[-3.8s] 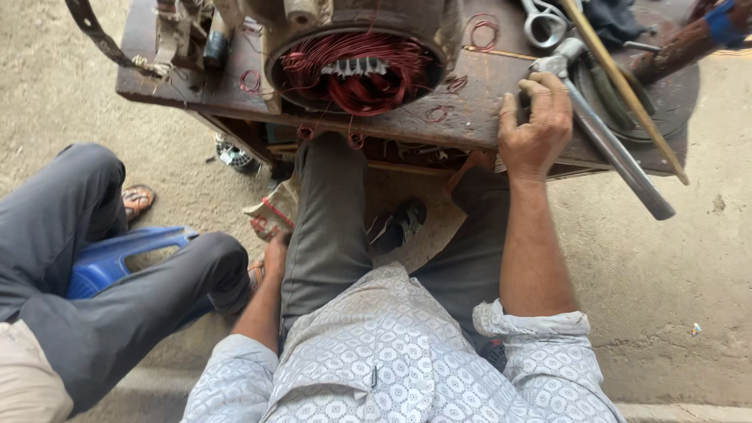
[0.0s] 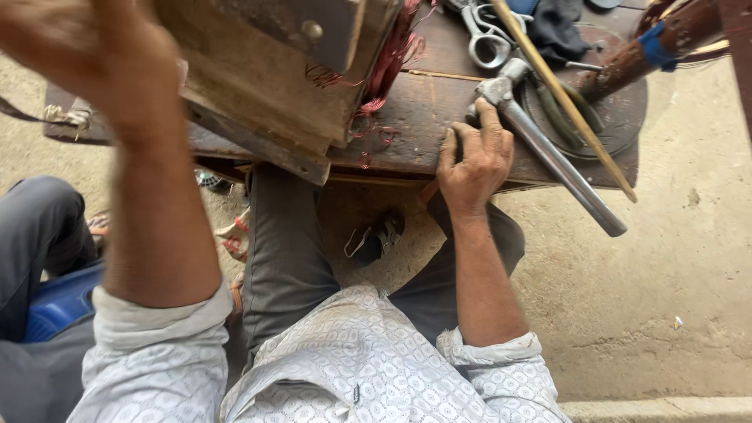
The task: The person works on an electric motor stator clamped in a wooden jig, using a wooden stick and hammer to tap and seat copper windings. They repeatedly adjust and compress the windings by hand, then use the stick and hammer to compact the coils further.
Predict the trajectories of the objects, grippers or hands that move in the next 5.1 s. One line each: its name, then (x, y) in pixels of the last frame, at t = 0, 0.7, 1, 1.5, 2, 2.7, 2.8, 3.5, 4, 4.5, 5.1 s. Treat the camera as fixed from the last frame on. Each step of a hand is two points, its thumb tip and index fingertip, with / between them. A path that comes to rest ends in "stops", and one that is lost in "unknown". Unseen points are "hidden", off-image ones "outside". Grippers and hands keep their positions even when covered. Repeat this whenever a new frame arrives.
electric motor stator with copper windings: (282, 65) (276, 56) (292, 77) (306, 61) (319, 94) (321, 109) (319, 109) (311, 118) (316, 116) (294, 123) (294, 123)
long wooden stick: (564, 100) (564, 100) (564, 100) (564, 100) (564, 100) (564, 100) (564, 100) (564, 100) (564, 100) (549, 87) (484, 234)
left hand: outside outside (153, 60)/(161, 32) (317, 182)/(292, 154) (306, 180)/(181, 136) (305, 146)/(190, 125) (307, 146)/(192, 128) (309, 151)/(196, 128) (304, 155)/(198, 131) (309, 175)/(207, 133) (371, 253)/(361, 203)
right hand: (448, 128)/(455, 126) (448, 131)/(455, 125) (450, 130)/(455, 125) (444, 127)/(450, 121) (451, 131)/(454, 124) (340, 223)/(343, 217) (335, 238)/(338, 230) (367, 277)/(372, 264) (388, 235)/(393, 226) (569, 136)/(584, 126) (391, 246)/(386, 235)

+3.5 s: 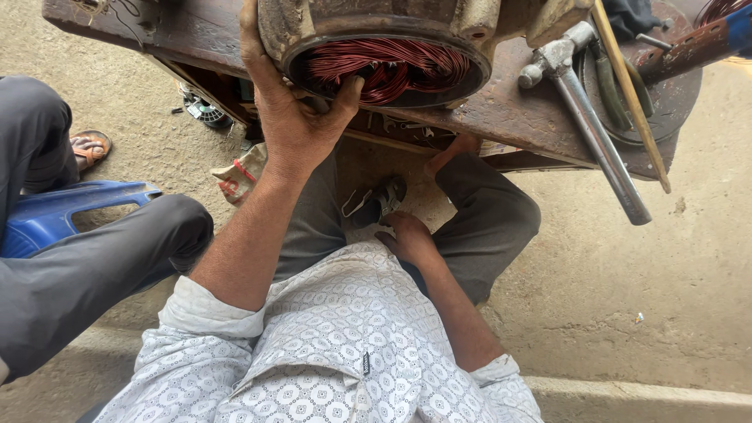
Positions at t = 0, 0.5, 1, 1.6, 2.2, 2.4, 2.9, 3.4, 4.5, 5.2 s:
long wooden stick: (627, 94) (627, 94) (617, 55) (536, 197) (330, 207) (295, 225) (297, 255) (309, 235) (295, 211) (284, 212)
metal ball-peen hammer: (590, 123) (590, 123) (590, 123) (590, 123) (590, 123) (583, 122) (532, 131) (390, 159) (387, 146) (420, 192)
left hand: (358, 83)/(247, 28) (350, 88)/(245, 34) (351, 111)/(252, 40) (413, 203)/(410, 148) (337, 215)/(344, 198) (314, 212)/(304, 229) (322, 200)/(331, 195) (325, 194)/(334, 189) (314, 175)/(315, 158) (321, 183)/(332, 173)
right hand: (376, 235)/(382, 223) (411, 192)/(417, 185) (617, 115)/(636, 106) (417, 203)/(414, 191) (542, 140)/(569, 125) (569, 136)/(597, 123) (504, 171)/(521, 167) (381, 180)/(392, 178) (360, 169)/(369, 161) (389, 178)/(391, 172)

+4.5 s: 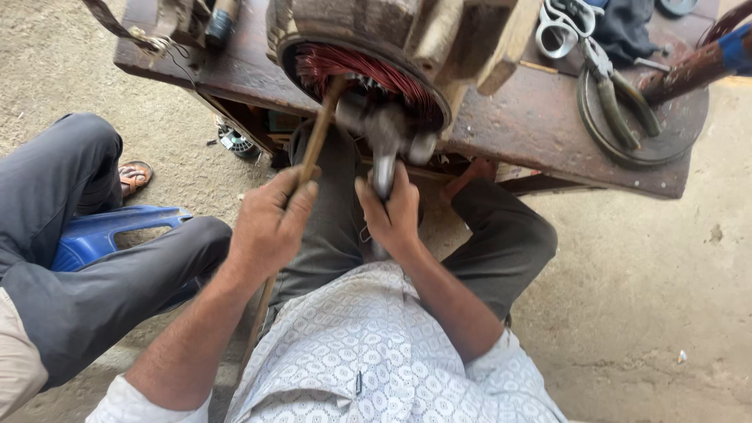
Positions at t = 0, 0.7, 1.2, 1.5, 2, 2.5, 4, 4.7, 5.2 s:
long wooden stick: (291, 217) (293, 220) (296, 236) (288, 224) (305, 229) (315, 243) (299, 248) (309, 240) (312, 240)
metal ball-peen hammer: (384, 165) (404, 204) (363, 181) (349, 249) (367, 241) (346, 202) (344, 192) (341, 190) (347, 198)
left hand: (314, 190)/(317, 175) (322, 197)/(334, 190) (320, 198)/(328, 206) (311, 191)/(320, 199) (326, 204)/(328, 211) (337, 199)/(347, 212) (331, 187)/(349, 210) (336, 194)/(356, 211) (335, 188)/(345, 209)
right hand: (361, 187)/(370, 180) (386, 194)/(388, 189) (372, 191)/(383, 176) (358, 217)/(377, 214) (371, 216)/(395, 214) (381, 211)/(371, 170) (367, 203)/(359, 160) (365, 212)/(363, 169) (361, 212)/(357, 170)

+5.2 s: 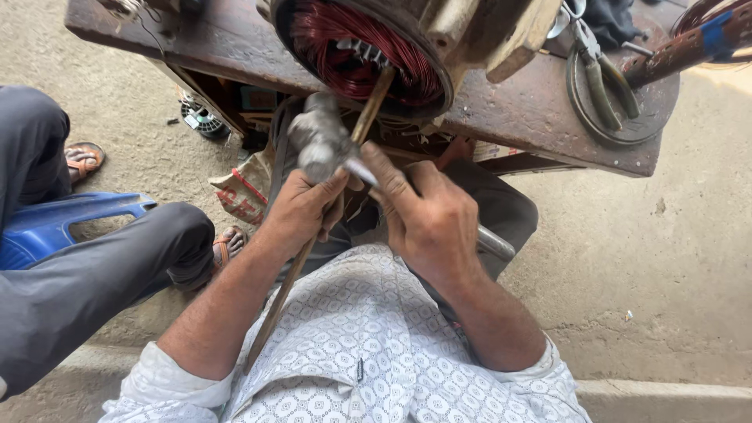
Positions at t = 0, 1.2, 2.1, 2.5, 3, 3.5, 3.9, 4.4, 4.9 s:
long wooden stick: (317, 223) (277, 168) (251, 144) (247, 131) (248, 183) (280, 204) (353, 212) (642, 115) (646, 34)
metal ball-peen hammer: (376, 179) (378, 189) (345, 120) (353, 145) (430, 194) (570, 158) (593, 139) stops
left hand: (341, 169)/(349, 191) (299, 160)/(288, 156) (269, 132)/(252, 127) (266, 126)/(251, 123) (261, 182)/(258, 183) (289, 221)/(284, 218) (392, 214)/(384, 203) (370, 196)/(370, 190) (309, 99)/(248, 49)
right hand: (373, 193)/(374, 150) (348, 180)/(357, 175) (308, 132)/(310, 140) (306, 136)/(310, 145) (401, 181)/(403, 171) (533, 131)/(557, 121) (451, 206)/(467, 176) (602, 168)/(615, 163) (626, 80)/(644, 58)

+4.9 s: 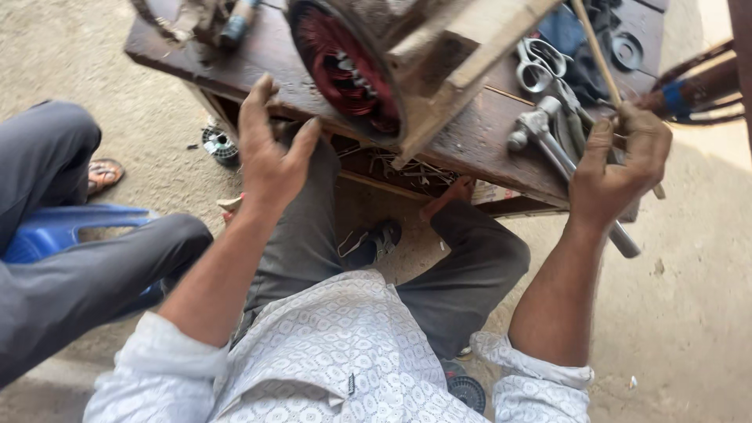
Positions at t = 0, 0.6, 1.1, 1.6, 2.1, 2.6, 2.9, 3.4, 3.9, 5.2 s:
electric motor stator with copper windings: (405, 56) (416, 26) (409, 25) (404, 45) (401, 75) (392, 103) (388, 108) (374, 97) (396, 73) (425, 15)
left hand: (314, 125)/(265, 78) (332, 64)/outside (337, 79)/(264, 17) (345, 66)/outside (335, 72)/outside (320, 81)/(308, 43) (323, 79)/(306, 53) (320, 80)/(291, 21) (315, 46)/(305, 20) outside
right hand: (601, 129)/(616, 112) (511, 54)/(486, 50) (455, 137)/(459, 140) (332, 119)/(339, 102) (325, 119)/(338, 101) (326, 117)/(338, 105) (327, 105)/(339, 111) (321, 178)/(332, 160) (537, 117)/(529, 121) (595, 24)/outside

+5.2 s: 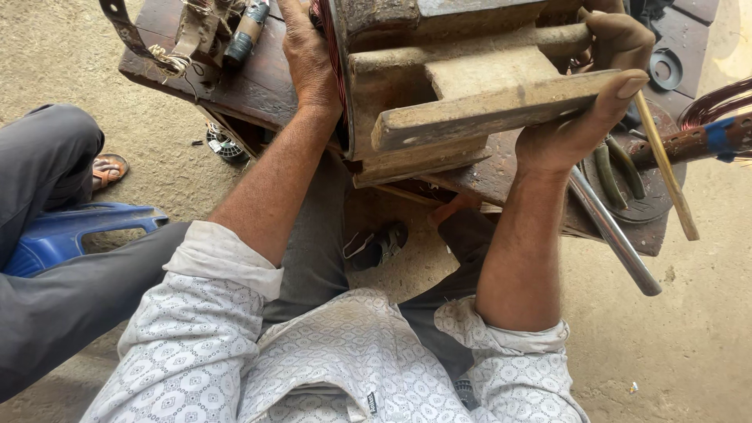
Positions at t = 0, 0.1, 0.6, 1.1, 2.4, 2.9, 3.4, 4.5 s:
electric motor stator with copper windings: (452, 71) (454, 71) (441, 57) (440, 53) (437, 56) (436, 54) (433, 55) (441, 49)
left hand: outside/(338, 13) outside/(337, 9) outside outside outside outside outside outside
right hand: (639, 84)/(589, 34) (634, 84)/(588, 25) (618, 83)/(566, 25) (614, 91)/(564, 23) (612, 92)/(558, 28) stops

